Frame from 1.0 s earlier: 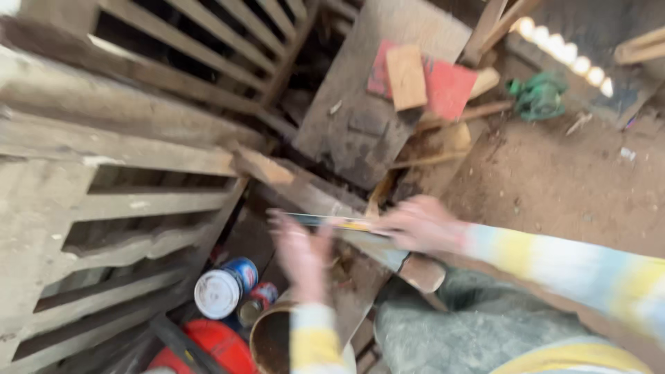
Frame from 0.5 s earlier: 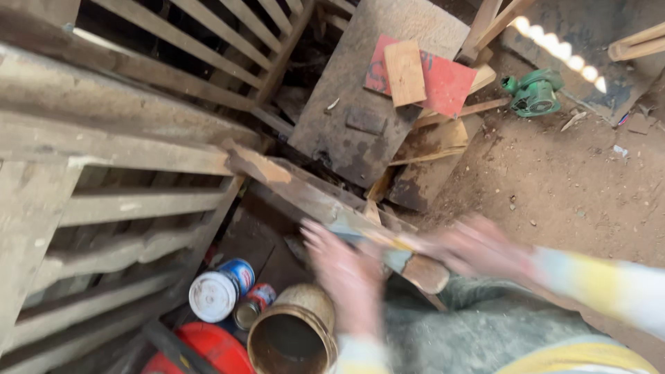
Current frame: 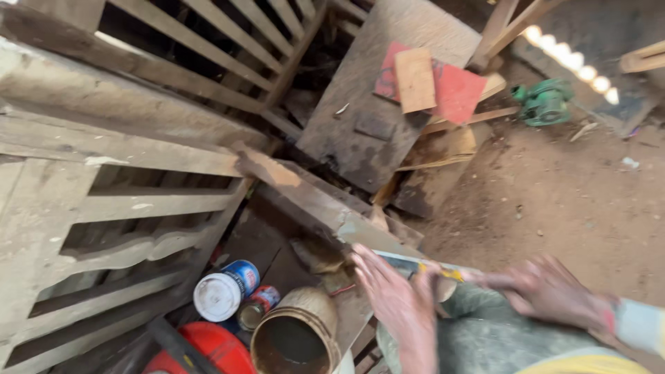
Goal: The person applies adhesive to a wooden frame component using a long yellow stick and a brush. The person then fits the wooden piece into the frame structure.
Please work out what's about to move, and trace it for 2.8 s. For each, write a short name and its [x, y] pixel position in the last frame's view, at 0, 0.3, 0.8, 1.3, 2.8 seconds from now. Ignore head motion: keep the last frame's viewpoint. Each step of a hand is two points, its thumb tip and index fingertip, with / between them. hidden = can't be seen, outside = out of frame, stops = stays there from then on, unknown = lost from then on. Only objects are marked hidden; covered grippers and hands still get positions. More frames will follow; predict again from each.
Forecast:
long flat metal blade with yellow marking: [424, 267] [323, 225] [320, 209] [345, 215] outside
left hand: [427, 255]/[344, 244] [336, 223]/[273, 212] [336, 207]/[269, 198] [356, 219]/[286, 209] outside
right hand: [495, 286]/[458, 271] [389, 238]/[369, 233] [389, 222]/[366, 215] [411, 236]/[385, 226] outside

